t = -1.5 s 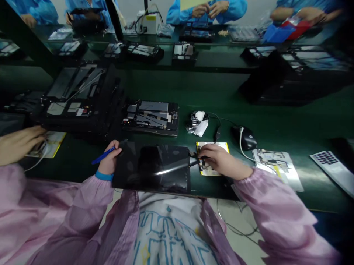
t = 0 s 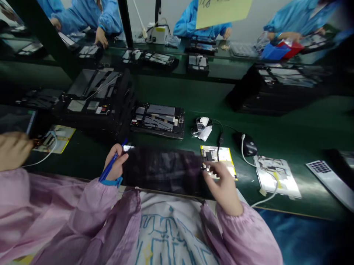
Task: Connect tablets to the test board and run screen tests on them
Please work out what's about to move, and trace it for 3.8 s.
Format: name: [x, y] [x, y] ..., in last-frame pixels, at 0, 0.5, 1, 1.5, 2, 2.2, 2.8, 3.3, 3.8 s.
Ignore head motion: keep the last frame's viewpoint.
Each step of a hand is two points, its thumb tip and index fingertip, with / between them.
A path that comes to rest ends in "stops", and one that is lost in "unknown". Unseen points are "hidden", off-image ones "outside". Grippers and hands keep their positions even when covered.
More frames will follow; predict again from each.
black tablet with open back: [163, 171] [166, 182] [160, 166] [164, 163] [164, 163] stops
blue pen: [111, 165] [114, 171] [117, 177] [131, 177] [147, 165] [140, 158] [164, 174] [158, 166] [157, 174]
right hand: [207, 171]/[206, 170] [216, 185]/[202, 174] [195, 180]/[192, 169] [170, 174]/[168, 161] [177, 167]/[174, 170] [195, 137]/[192, 142] [194, 136]/[193, 138] [179, 172]/[178, 173] [177, 180]/[176, 184]

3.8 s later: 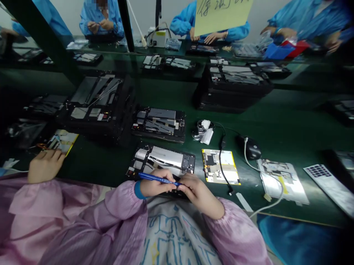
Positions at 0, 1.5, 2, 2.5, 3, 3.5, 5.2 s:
black tablet with open back: [162, 168] hidden [239, 98] stops
black tablet with open back: [159, 124] [159, 124] [159, 124] [157, 123] [163, 160] [160, 172] [170, 172]
blue pen: [158, 179] [136, 160] [137, 162] [130, 166] [115, 174] [122, 171] [107, 184]
left hand: [176, 186]/[171, 184] [147, 149]/[146, 153] [150, 154]/[149, 156] [142, 156]/[141, 157] [127, 160]/[123, 161] [132, 163]/[127, 164] [123, 167]/[121, 166]

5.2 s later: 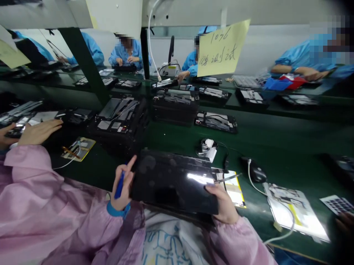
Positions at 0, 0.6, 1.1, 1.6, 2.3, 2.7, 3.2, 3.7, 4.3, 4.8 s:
black tablet with open back: [174, 183] [162, 183] [158, 179] [157, 183] [163, 182] [167, 180] [189, 173] stops
black tablet with open back: [176, 97] [168, 97] [165, 94] [176, 130] [168, 132] stops
blue pen: [119, 185] [122, 183] [121, 184] [122, 183] [121, 177] [129, 176] [216, 182] [209, 176] [211, 179] [211, 178]
left hand: [134, 171]/[132, 171] [135, 170]/[127, 173] [134, 171]/[127, 175] [134, 172]/[128, 175] [136, 169]/[127, 169] [140, 168]/[132, 168] [223, 182]/[220, 178] [210, 172]/[212, 173] [210, 175]/[212, 175] [214, 174]/[212, 174]
right hand: [203, 184]/[195, 180] [187, 98]/[187, 104] [183, 95]/[183, 97] [198, 131]/[202, 129] [207, 182]/[195, 166] [217, 185]/[209, 174] [224, 179]/[220, 176] [219, 184]/[215, 180] [213, 190]/[214, 178] [215, 188]/[212, 178]

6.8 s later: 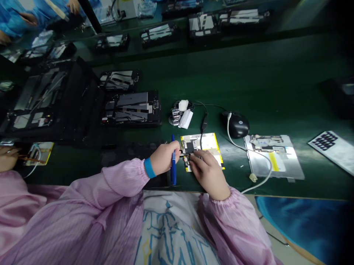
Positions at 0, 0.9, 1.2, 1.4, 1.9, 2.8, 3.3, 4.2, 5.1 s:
black tablet with open back: [136, 162] [136, 162] [136, 162] [136, 162] [130, 169] [117, 177] [112, 180] [100, 186] [116, 181]
blue pen: [173, 163] [175, 164] [175, 163] [147, 155] [100, 162] [93, 160] [94, 161] [88, 162] [90, 162]
clear protective film: hidden hidden hidden hidden hidden hidden hidden [115, 179] [131, 181]
left hand: [179, 153]/[175, 156] [177, 156]/[175, 158] [181, 155]/[175, 157] [160, 146]/[149, 149] [107, 155]/[99, 157] [103, 150]/[98, 155] [99, 149]/[100, 156] [86, 151]/[100, 153] [97, 154]/[101, 155]
right hand: [191, 162]/[188, 157] [190, 163]/[186, 156] [190, 164]/[186, 156] [190, 162]/[187, 156] [189, 154]/[193, 142] [132, 183]/[129, 165] [119, 198]/[114, 178] [112, 161]/[109, 158] unknown

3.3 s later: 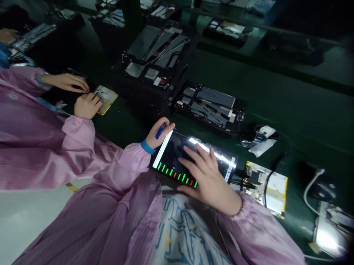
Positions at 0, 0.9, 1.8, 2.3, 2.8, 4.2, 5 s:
black tablet with open back: [192, 164] [190, 166] [198, 167] [200, 168] [201, 163] [199, 160] [200, 161]
clear protective film: hidden [192, 164] [218, 177] [237, 186] [205, 203] [265, 163] [267, 161]
left hand: [176, 123]/[167, 129] [168, 119]/[167, 126] [176, 128]/[167, 128] [179, 131]/[169, 128] [177, 128]/[167, 126] stops
right hand: [178, 182]/[179, 160] [196, 145]/[193, 139] unknown

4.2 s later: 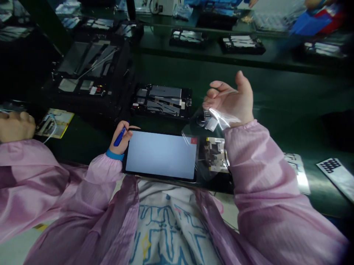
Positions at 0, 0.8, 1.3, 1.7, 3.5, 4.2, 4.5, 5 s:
clear protective film: [209, 140] [209, 138] [216, 131] [214, 125] [162, 157] hidden hidden hidden
black USB cable: [219, 156] [219, 156] [219, 156] [219, 156] [219, 156] [219, 156] [219, 156] [230, 138]
left hand: [131, 132]/[128, 130] [131, 133]/[129, 130] [129, 128]/[130, 131] [130, 130]/[129, 132] [124, 125]/[128, 132] [126, 127]/[129, 132] [128, 127]/[128, 131] [131, 126]/[128, 127]
right hand: [238, 71]/[216, 87] [230, 65]/[211, 83] [224, 67]/[205, 86] [222, 71]/[203, 89] [190, 174]/[196, 148] [169, 180]/[160, 175] [185, 169]/[183, 159] [222, 155]/[217, 154]

